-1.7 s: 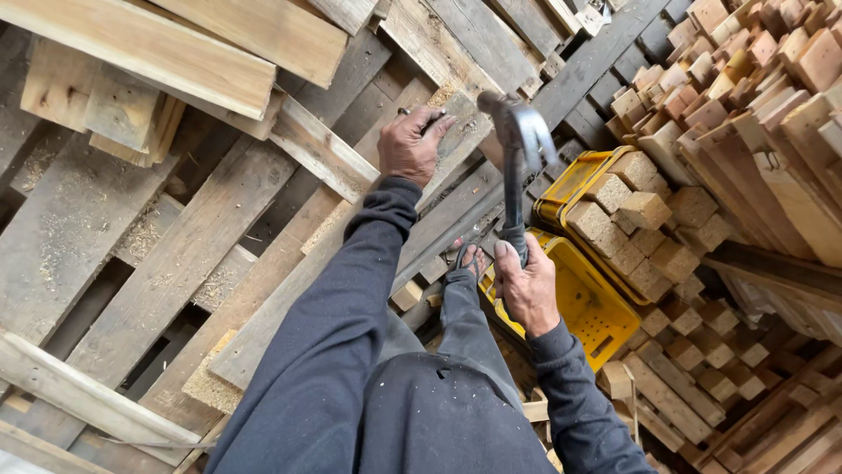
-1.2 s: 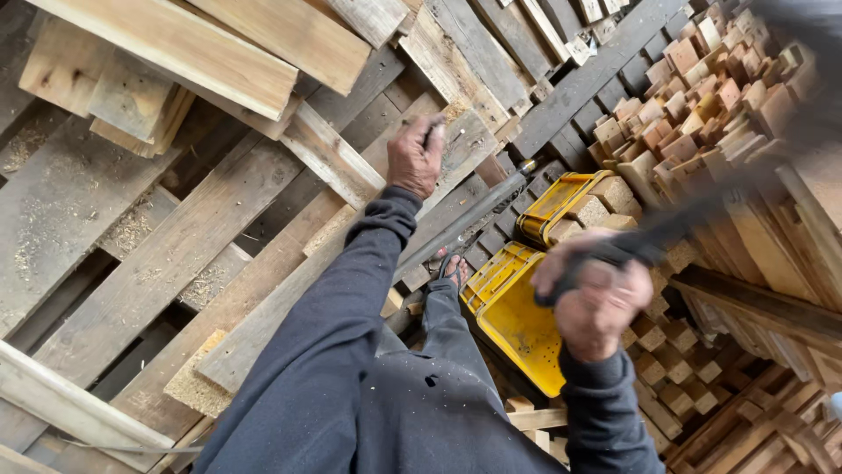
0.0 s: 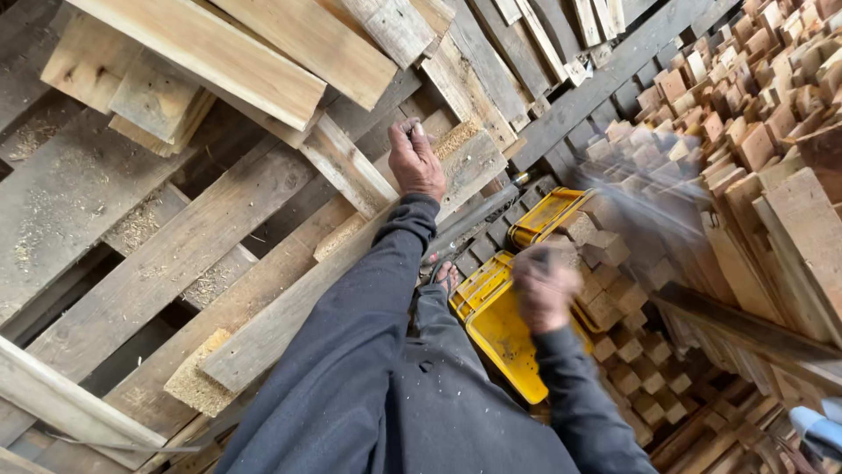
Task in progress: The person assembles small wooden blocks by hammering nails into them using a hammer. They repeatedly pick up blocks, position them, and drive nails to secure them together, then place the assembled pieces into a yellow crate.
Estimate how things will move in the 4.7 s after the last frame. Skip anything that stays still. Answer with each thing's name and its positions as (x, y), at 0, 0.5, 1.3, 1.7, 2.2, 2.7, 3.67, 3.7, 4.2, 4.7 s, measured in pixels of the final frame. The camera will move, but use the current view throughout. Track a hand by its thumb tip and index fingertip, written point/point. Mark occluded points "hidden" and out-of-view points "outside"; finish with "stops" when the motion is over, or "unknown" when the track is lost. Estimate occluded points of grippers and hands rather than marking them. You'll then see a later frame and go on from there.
claw hammer with black handle: (599, 224) (503, 222) (414, 213) (312, 188) (345, 182) (395, 178) (390, 186) stops
long grey wooden plank: (353, 259) (353, 259) (353, 259) (348, 257) (358, 257) (373, 249) stops
handful of nails: (409, 128) (406, 127) (313, 236) hidden hidden hidden hidden hidden hidden hidden
left hand: (418, 121)/(417, 120) (417, 111)/(416, 125) (340, 235)/(324, 222) (374, 277)/(328, 234) (373, 285)/(333, 249) (363, 286)/(325, 257) (358, 292)/(316, 267) (359, 291)/(317, 268) (359, 295)/(316, 272) (356, 297)/(311, 272)
right hand: (545, 261)/(541, 260) (497, 259)/(499, 266) (438, 279)/(442, 260) (347, 223)/(353, 194) (369, 212)/(379, 185) (440, 228)/(444, 222) (352, 285)/(386, 247) (353, 284)/(386, 246) (344, 290)/(386, 248) (341, 291)/(386, 248)

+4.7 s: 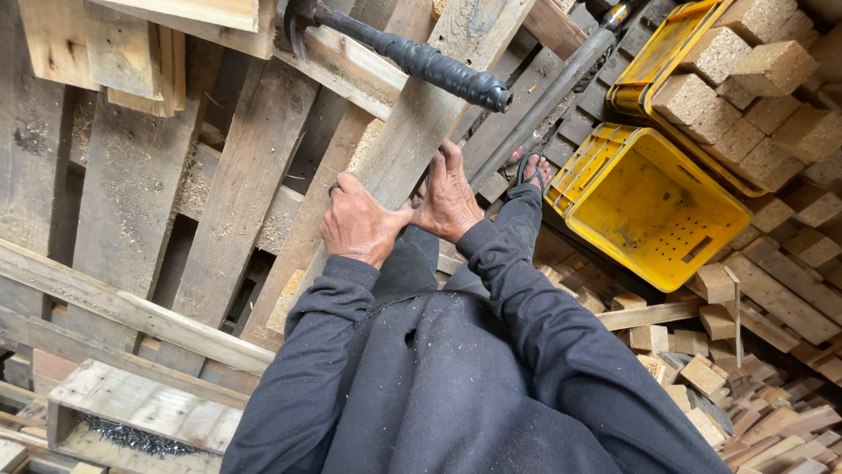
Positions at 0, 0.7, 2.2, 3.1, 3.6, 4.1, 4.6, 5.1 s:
claw hammer with black handle: (397, 49) (397, 49) (390, 52) (490, 157) (489, 172) (477, 175) (483, 159) (708, 264)
long grey wooden plank: (410, 134) (413, 132) (388, 145) stops
handful of nails: hidden hidden (415, 220) (359, 174) (392, 134) (403, 125) (394, 125) (322, 121)
left hand: (410, 204)/(353, 187) (413, 201)/(359, 189) (388, 207)/(395, 200) (371, 154)/(375, 161) (419, 122)/(398, 126) (428, 115)/(408, 121) (420, 115)/(402, 119) (322, 107)/(323, 107)
right hand: (398, 201)/(430, 137) (398, 195)/(431, 138) (477, 75)/(473, 31) (505, 220)/(517, 219) (504, 235)/(515, 236) (505, 232)/(518, 235) (509, 220)/(517, 224) (518, 264)/(523, 233)

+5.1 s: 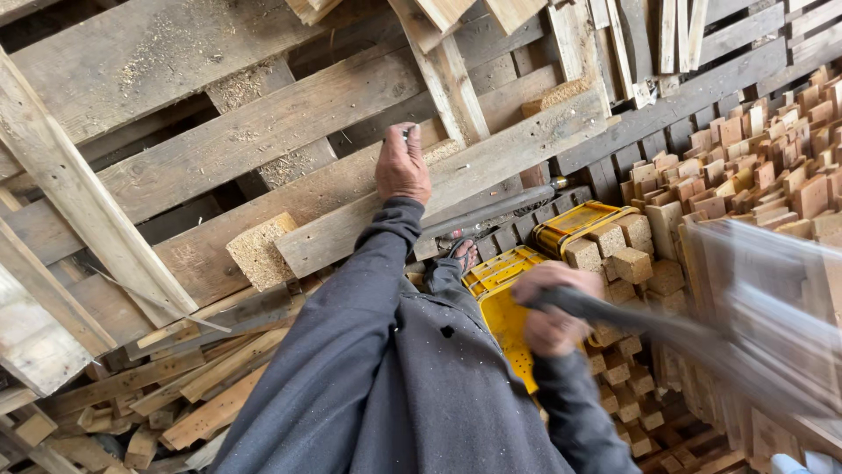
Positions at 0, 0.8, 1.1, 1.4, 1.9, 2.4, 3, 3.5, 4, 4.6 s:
claw hammer with black handle: (658, 329) (583, 203) (672, 315) (526, 204) (492, 213) (486, 223) (491, 258) (608, 323) (737, 377) (758, 338)
handful of nails: (405, 133) (407, 130) (409, 133) (395, 121) (395, 169) (402, 186) (425, 190) (407, 178) (395, 150) hidden
left hand: (416, 125)/(411, 125) (414, 130)/(408, 116) (413, 126)/(408, 125) (403, 109)/(399, 113) (386, 147)/(393, 145) (407, 168)/(411, 175) (438, 194)/(439, 182) (423, 168)/(421, 168) (407, 140)/(399, 144) (399, 140)/(401, 120)
right hand: (529, 299)/(527, 284) (552, 255)/(539, 259) (594, 300)/(588, 274) (510, 260)/(511, 268) (489, 258)/(490, 267) (478, 264)/(477, 267) (479, 301)/(476, 305) (523, 331)/(518, 323) (680, 407)/(600, 329) (708, 391)/(686, 331)

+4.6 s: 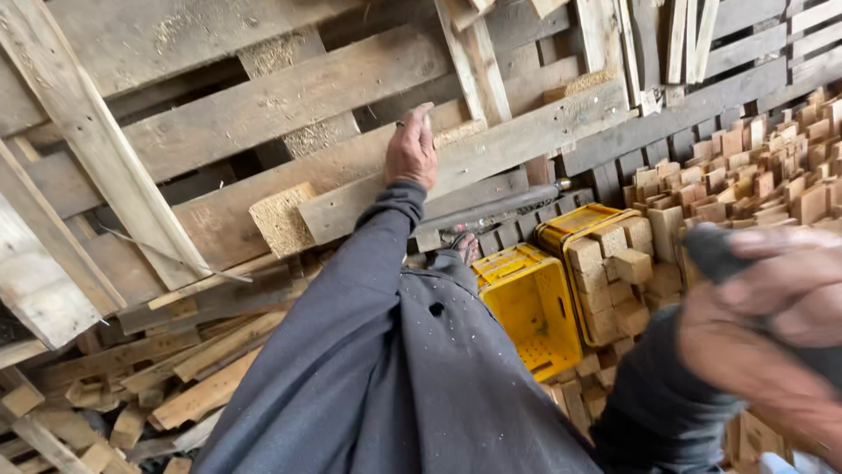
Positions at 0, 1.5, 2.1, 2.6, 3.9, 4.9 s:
claw hammer with black handle: (783, 303) (451, 91) (463, 110) stops
chipboard block: (282, 220) (282, 220) (335, 192) (327, 180) stops
left hand: (426, 118)/(429, 99) (298, 244)/(243, 197) (346, 246)/(311, 180) (304, 213)/(303, 209) (338, 232)/(299, 176) (337, 233)/(304, 177)
right hand: (728, 359)/(707, 303) (473, 134)/(493, 116) (386, 233)/(357, 177) (376, 245)/(374, 205) (337, 219)/(326, 162) (337, 222)/(322, 162)

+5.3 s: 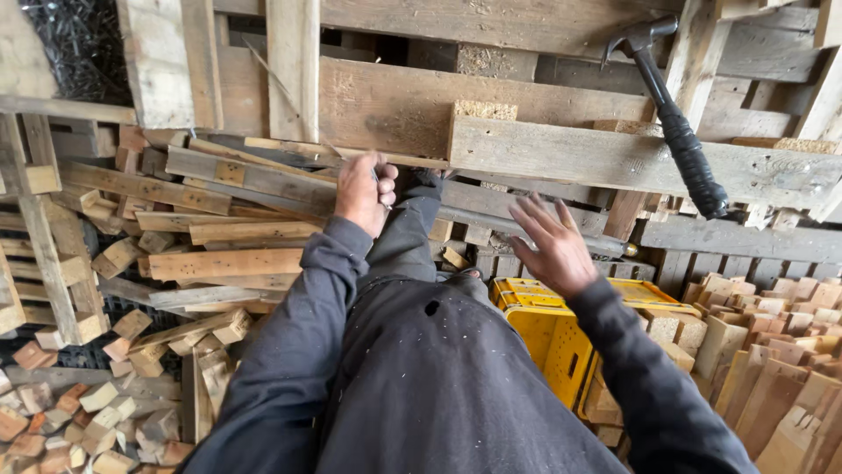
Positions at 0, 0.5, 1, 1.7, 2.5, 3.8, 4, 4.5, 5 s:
claw hammer with black handle: (670, 116) (677, 94) (666, 102) (533, 235) (775, 327) (554, 212) (619, 179) (557, 194) (541, 209)
handful of nails: (379, 178) (445, 217) (453, 214) (480, 144) hidden hidden hidden (441, 181) (446, 151)
left hand: (385, 146)/(391, 153) (439, 188)/(449, 182) (449, 185)/(457, 195) (503, 137)/(493, 140) (473, 82)/(475, 85) (447, 55)/(450, 64) (443, 54)/(437, 66) (433, 139)/(445, 141) (455, 134)/(454, 134)
right hand: (505, 232)/(512, 192) (674, 158)/(705, 128) (655, 181)/(657, 174) (517, 273)/(522, 283) (612, 311)/(595, 291) (547, 244)/(547, 255) (584, 250)/(577, 254) (544, 249)/(547, 261) (531, 257)/(531, 260)

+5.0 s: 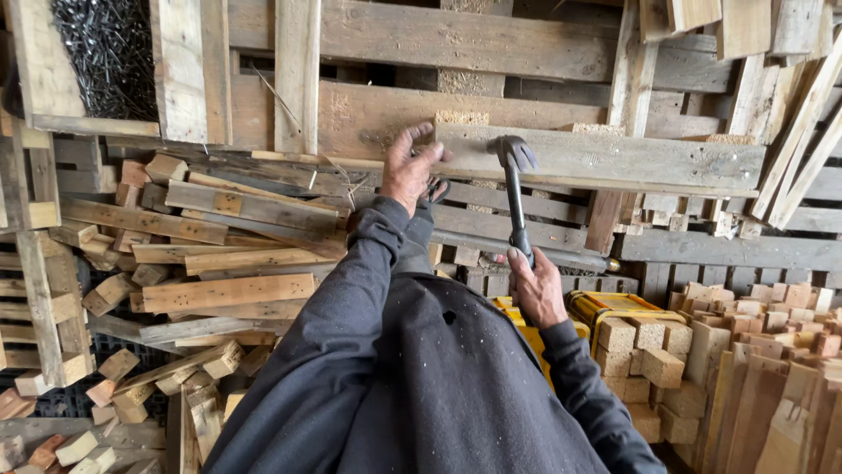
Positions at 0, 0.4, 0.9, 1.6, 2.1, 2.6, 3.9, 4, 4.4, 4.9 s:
claw hammer with black handle: (516, 208) (510, 212) (519, 197) (803, 236) (817, 208) (523, 228) (347, 4) (336, 21) stops
long grey wooden plank: (600, 158) (600, 158) (600, 158) (600, 158) (600, 158) (600, 158) (600, 158) (600, 158) (592, 196) (638, 326)
chipboard block: (596, 129) (596, 129) (596, 129) (596, 129) (596, 129) (596, 129) (596, 129) (596, 129) (583, 166) (614, 292)
chipboard block: (721, 140) (721, 140) (721, 140) (721, 140) (721, 140) (721, 140) (721, 140) (721, 140) (714, 175) (775, 307)
handful of nails: (429, 155) (447, 148) (446, 150) hidden hidden hidden (413, 57) (470, 71) (558, 278) hidden
left hand: (436, 139)/(435, 141) (461, 136)/(460, 130) (455, 133)/(455, 122) (400, 99)/(404, 110) (401, 96)/(403, 106) (401, 100)/(404, 110) outside (461, 49)/(460, 34) (553, 193)/(527, 169) (576, 316)/(548, 297)
right hand: (510, 250)/(511, 255) (504, 249)/(503, 259) (518, 242)/(517, 252) (661, 260)/(622, 238) (714, 251)/(642, 211) (506, 253)/(509, 257) (408, 47)/(405, 47) (472, 73)/(469, 71) (558, 280)/(555, 274) (531, 334)/(530, 314)

